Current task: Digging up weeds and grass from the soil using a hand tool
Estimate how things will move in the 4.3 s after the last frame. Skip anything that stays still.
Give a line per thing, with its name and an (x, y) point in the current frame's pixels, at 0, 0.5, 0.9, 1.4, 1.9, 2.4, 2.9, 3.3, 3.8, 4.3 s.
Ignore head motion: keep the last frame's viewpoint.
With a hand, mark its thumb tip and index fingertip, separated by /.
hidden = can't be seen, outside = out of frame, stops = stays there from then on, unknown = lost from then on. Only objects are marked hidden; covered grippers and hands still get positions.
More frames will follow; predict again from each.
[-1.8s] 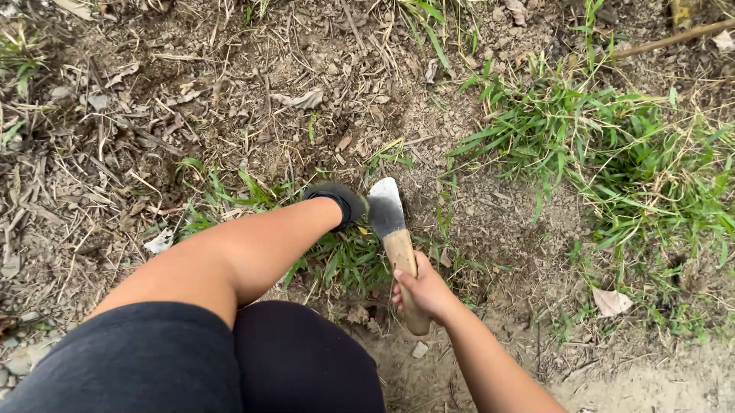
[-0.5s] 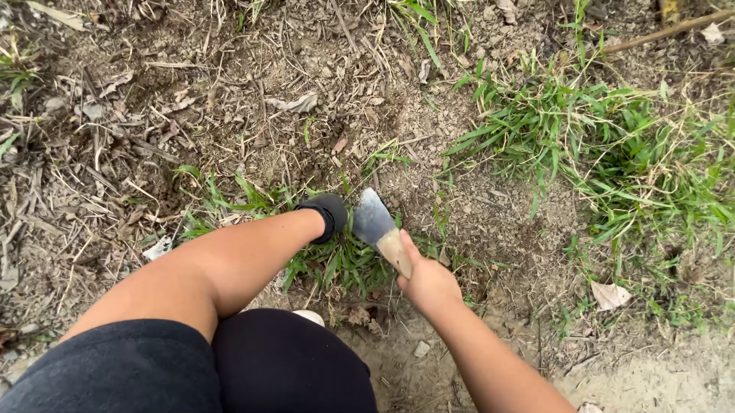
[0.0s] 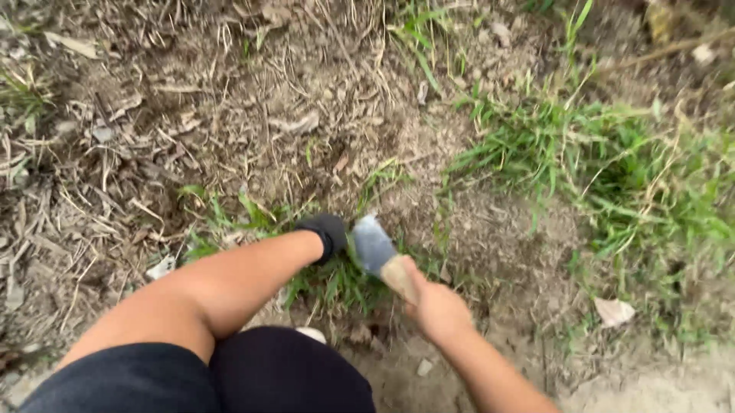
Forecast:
wooden-handled weeding knife: (392, 268) (383, 264) (358, 241) (445, 243) (397, 240) (398, 255) (409, 258) (390, 265) (391, 269) (386, 294)
small green grass tuft: (350, 235) (353, 217) (335, 187) (356, 180) (385, 170) stops
grass clump with roots: (342, 287) (342, 287) (342, 287) (342, 287) (342, 287) (341, 270) (350, 270) (344, 261) (341, 252) (331, 253)
left hand: (343, 229)/(340, 220) (344, 219)/(340, 213) (321, 197)/(317, 193) (407, 162)/(392, 145) (337, 233)/(339, 202) (341, 253)/(333, 223) (331, 270)/(338, 262) (332, 251)/(328, 246) (325, 261)/(317, 259) (320, 257)/(310, 255)
right hand: (406, 309)/(407, 259) (392, 304)/(396, 257) (360, 285)/(367, 231) (438, 287)/(450, 271) (398, 272)/(402, 258) (399, 288)/(404, 274) (407, 288)/(413, 277) (392, 298)/(398, 281) (398, 289)/(398, 288) (392, 305)/(392, 311)

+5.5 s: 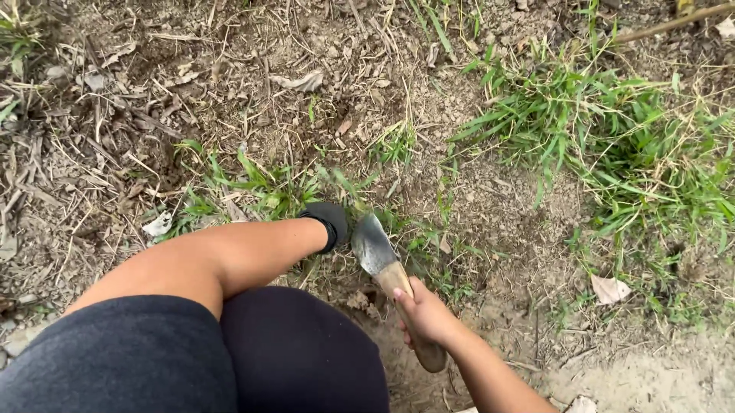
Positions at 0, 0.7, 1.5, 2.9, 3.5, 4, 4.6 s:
wooden-handled weeding knife: (392, 276) (377, 262) (425, 250) (366, 261) (400, 273) (372, 252) (485, 234)
grass clump with roots: (353, 212) (351, 207) (405, 128) (428, 109) stops
broad-leaved green weed: (273, 188) (273, 188) (273, 188) (273, 188) (277, 191) (321, 199) hidden
left hand: (342, 230)/(335, 233) (351, 217)/(338, 224) (410, 151)/(393, 159) (309, 210)/(306, 204) (336, 222)/(333, 214) (323, 189)/(315, 190) (422, 108)/(397, 97)
right hand: (396, 291)/(397, 293) (369, 262)/(366, 265) (430, 265)/(427, 265) (367, 270)/(370, 276) (405, 290)/(404, 293) (375, 260)/(377, 260) (488, 246)/(480, 248)

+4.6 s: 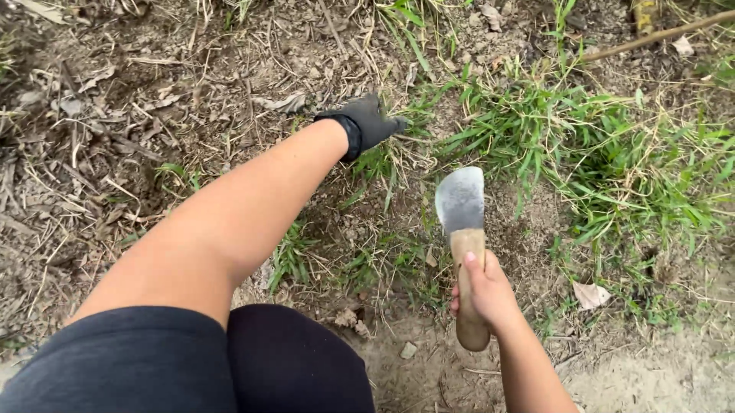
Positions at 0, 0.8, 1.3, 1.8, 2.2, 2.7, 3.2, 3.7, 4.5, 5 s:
wooden-handled weeding knife: (467, 242) (352, 257) (340, 270) (335, 252) (302, 250) (344, 238) (323, 232) (321, 245) (297, 232) (310, 251)
weed with dry stems: hidden hidden hidden hidden hidden (273, 200) (267, 198) (265, 205) (268, 187) (254, 197)
left hand: (402, 123)/(378, 112) (305, 242)/(290, 230) (292, 231)/(283, 233) (298, 222)/(290, 221) (292, 209)/(282, 205) (295, 234)/(266, 180) (268, 217)/(258, 212) (260, 238)/(252, 237) (264, 228)/(257, 231) (253, 207)/(245, 210)
right hand: (471, 254)/(463, 256) (352, 269)/(357, 273) (336, 284)/(342, 281) (338, 257)/(342, 260) (297, 259)/(308, 263) (346, 248)/(351, 247) (328, 244)/(335, 247) (320, 250)/(336, 254) (278, 231)/(291, 240) (311, 258)/(318, 265)

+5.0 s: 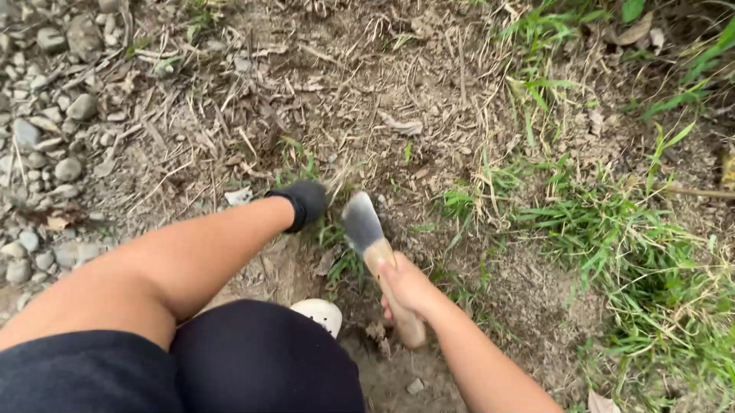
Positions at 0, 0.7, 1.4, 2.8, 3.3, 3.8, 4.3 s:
wooden-handled weeding knife: (378, 255) (512, 279) (431, 305) (381, 296) (383, 290) (370, 286) (473, 278)
weed with dry stems: (335, 189) (524, 156) hidden hidden hidden hidden hidden
thin grass tuft: (345, 262) (345, 262) hidden (338, 266) (345, 256) (354, 235) (462, 202)
left hand: (331, 197)/(322, 197) (515, 168)/(491, 170) (361, 268)/(374, 229) (349, 248)/(335, 244) (345, 250)/(333, 248) (357, 227)/(338, 232) (454, 193)/(432, 196)
right hand: (379, 261)/(379, 270) (516, 290)/(502, 290) (434, 317)/(427, 321) (375, 299)/(376, 307) (388, 294)/(382, 299) (373, 290)/(372, 291) (479, 292)/(468, 289)

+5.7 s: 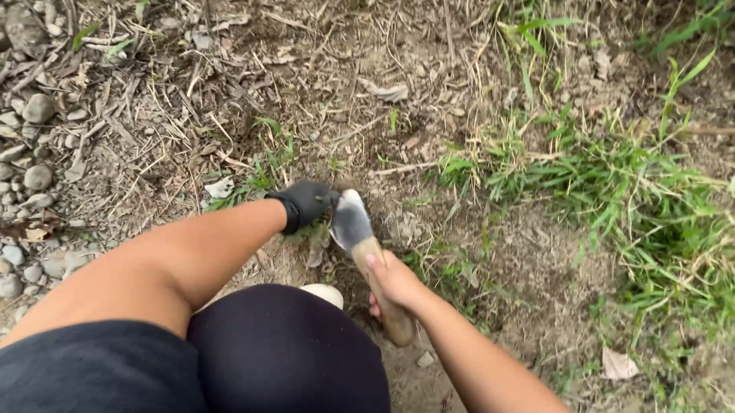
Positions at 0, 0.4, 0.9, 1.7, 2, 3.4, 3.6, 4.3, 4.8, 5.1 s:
wooden-handled weeding knife: (366, 252) (396, 266) (376, 258) (393, 262) (381, 244) (363, 234) (386, 236) (537, 303) (501, 305) (505, 290)
left hand: (336, 204)/(333, 211) (338, 220)/(331, 213) (339, 233)/(326, 237) (322, 186)/(335, 178) (320, 180)/(327, 178) (346, 177)/(339, 178) (364, 175)/(359, 177) (541, 183)/(547, 156) (456, 227)/(462, 215) (461, 217)/(448, 217)
right hand: (368, 256)/(369, 264) (399, 274)/(400, 279) (373, 265)/(375, 269) (395, 274)/(395, 279) (382, 252)/(380, 257) (356, 236)/(361, 242) (391, 244)/(388, 243) (540, 314)/(530, 319) (507, 313)/(492, 311) (506, 299)/(493, 303)

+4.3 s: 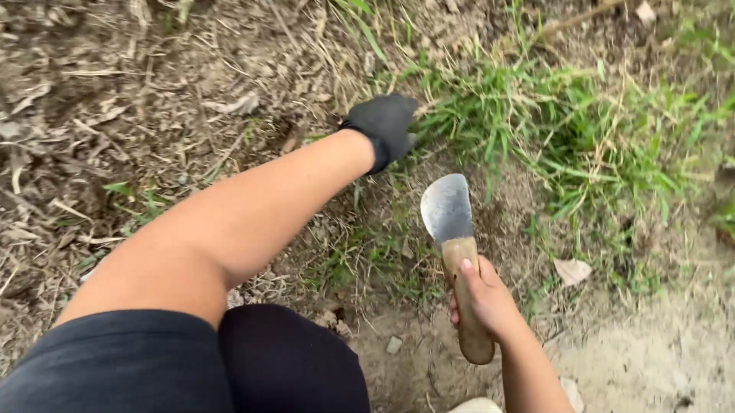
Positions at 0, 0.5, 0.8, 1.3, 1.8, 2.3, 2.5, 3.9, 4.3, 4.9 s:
wooden-handled weeding knife: (459, 252) (437, 264) (434, 250) (435, 249) (464, 258) (435, 279) (416, 265) (409, 281) (396, 289) (380, 293)
left hand: (415, 137)/(414, 108) (378, 204)/(382, 190) (379, 194)/(368, 198) (399, 193)/(393, 194) (402, 202)/(405, 184) (381, 230)/(369, 229) (387, 229)/(369, 232) (335, 272)/(354, 248) (333, 250)/(328, 244) (345, 246)/(338, 242)
right hand: (464, 262)/(460, 269) (442, 271)/(433, 273) (435, 259)/(429, 266) (436, 257)/(430, 261) (468, 268)/(459, 269) (434, 289)/(431, 292) (417, 270)/(416, 271) (411, 290)/(408, 297) (398, 297)/(395, 303) (380, 305)/(379, 306)

